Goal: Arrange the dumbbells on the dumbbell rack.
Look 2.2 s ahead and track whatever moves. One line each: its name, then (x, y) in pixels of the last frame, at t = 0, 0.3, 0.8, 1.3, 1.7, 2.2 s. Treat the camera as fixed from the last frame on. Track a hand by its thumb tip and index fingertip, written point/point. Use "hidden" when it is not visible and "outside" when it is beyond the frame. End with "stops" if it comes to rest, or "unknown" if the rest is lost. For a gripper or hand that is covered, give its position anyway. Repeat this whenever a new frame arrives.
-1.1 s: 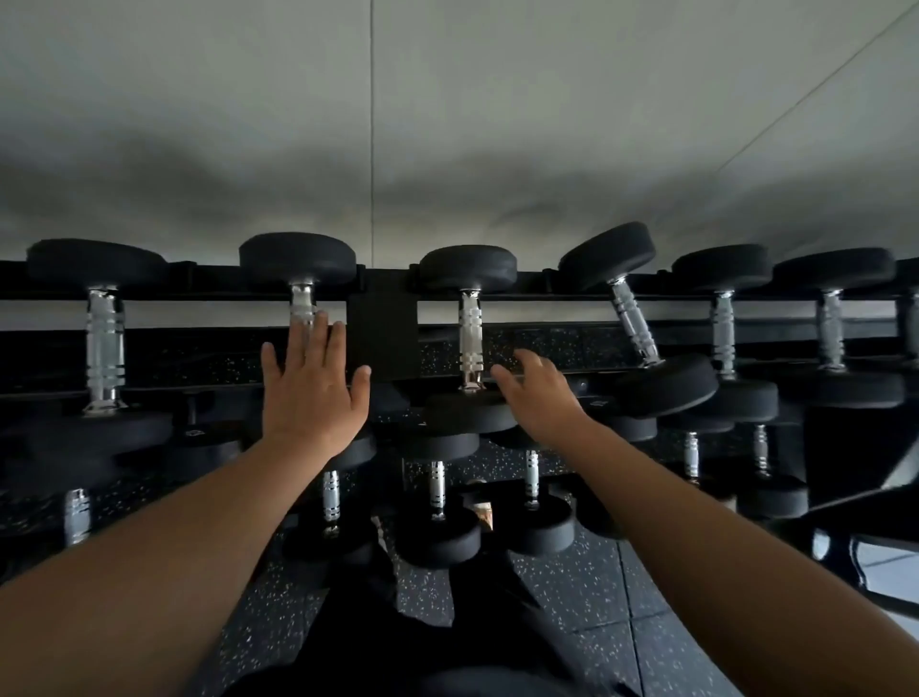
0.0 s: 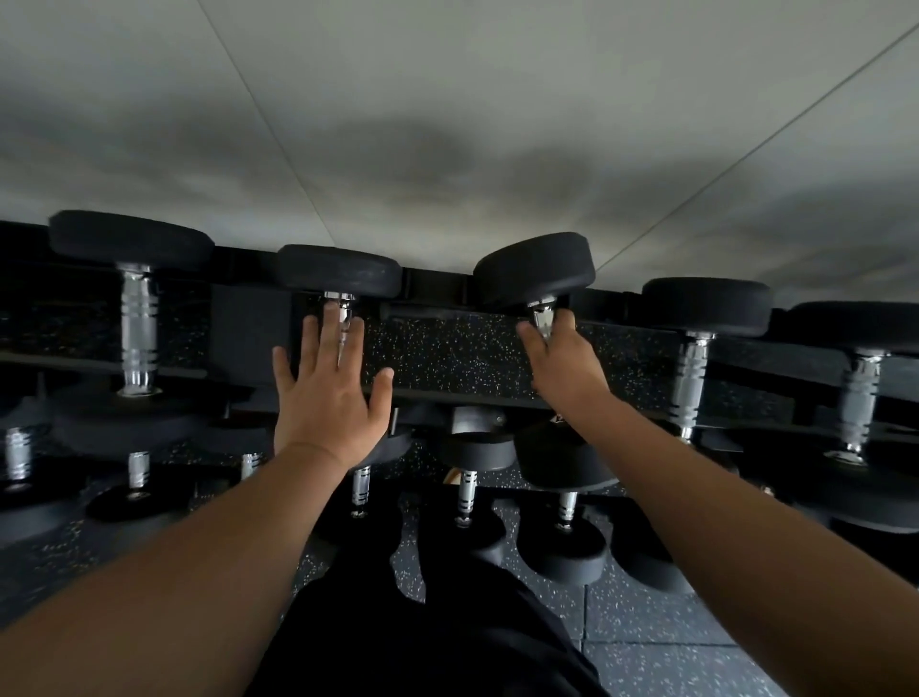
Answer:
black dumbbell with chrome handle: (551, 359) (552, 360) (533, 369) (516, 368) stops
right hand: (524, 322)/(545, 330) (524, 321)/(543, 324) (515, 323)/(526, 329) (503, 323)/(518, 330) (502, 324)/(517, 335) (511, 338)/(522, 341)

